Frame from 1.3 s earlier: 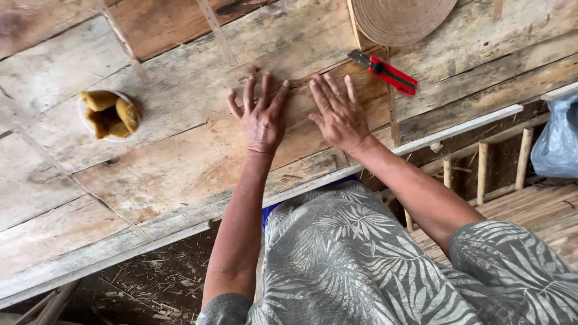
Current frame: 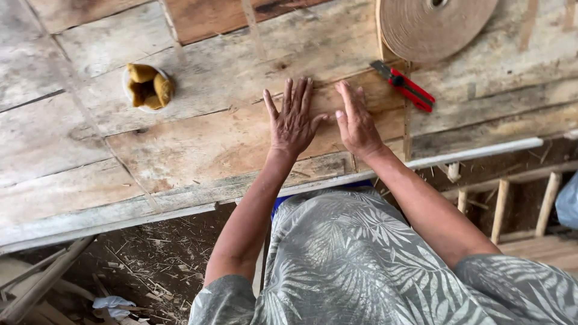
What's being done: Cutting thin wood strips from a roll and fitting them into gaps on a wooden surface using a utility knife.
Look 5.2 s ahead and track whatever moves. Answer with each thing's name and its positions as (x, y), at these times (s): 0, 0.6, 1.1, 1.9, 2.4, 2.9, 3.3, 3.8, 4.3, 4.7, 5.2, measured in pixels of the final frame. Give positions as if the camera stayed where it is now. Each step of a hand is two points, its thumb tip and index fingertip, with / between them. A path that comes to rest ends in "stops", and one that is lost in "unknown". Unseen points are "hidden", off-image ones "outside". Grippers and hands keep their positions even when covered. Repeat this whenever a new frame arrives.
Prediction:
red utility knife: (404, 86) (404, 86) (404, 86) (404, 86) (404, 86) (399, 87) (399, 88) (425, 124) outside outside outside
white cup with yellow sponge: (148, 88) (148, 88) (148, 88) (148, 88) (148, 88) (148, 88) (158, 91) (286, 113) (354, 115) (363, 110) (455, 82)
left hand: (329, 116)/(311, 81) (341, 115)/(319, 79) (334, 117)/(315, 83) (342, 114)/(318, 81) (327, 115)/(304, 87) (192, 130)/(185, 129) (170, 111)/(163, 108) (272, 137)/(280, 119) (333, 130)/(337, 118) (345, 125)/(342, 108) (431, 97)/(425, 83)
right hand: (339, 111)/(339, 84) (356, 109)/(361, 74) (338, 119)/(342, 93) (360, 132)/(365, 105) (361, 150)/(364, 121) (404, 113)/(412, 89) (402, 108)/(415, 83) (425, 135)/(428, 130) (577, 113)/outside (572, 103)/outside outside

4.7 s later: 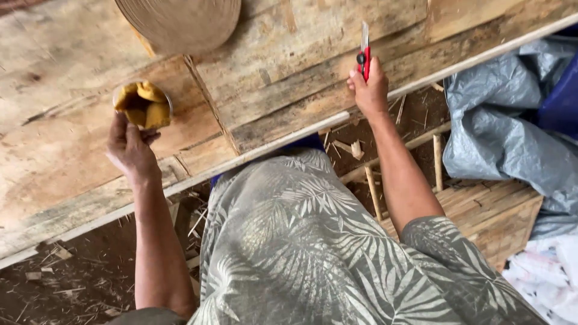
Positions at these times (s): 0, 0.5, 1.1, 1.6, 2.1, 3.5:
red utility knife: (365, 58) (365, 56) (412, 9) (390, 7) (389, 2) outside
white cup with yellow sponge: (143, 107) (224, 63) outside (153, 60) (124, 99) (124, 99)
left hand: (131, 126)/(123, 108) (206, 83)/(196, 69) outside (152, 87)/(138, 69) (118, 127)/(102, 121) (279, 97)/(277, 66)
right hand: (354, 70)/(357, 65) (357, 64)/(358, 62) (402, 16)/(404, 14) (386, 19)/(389, 12) (382, 18)/(386, 8) (403, 3)/outside

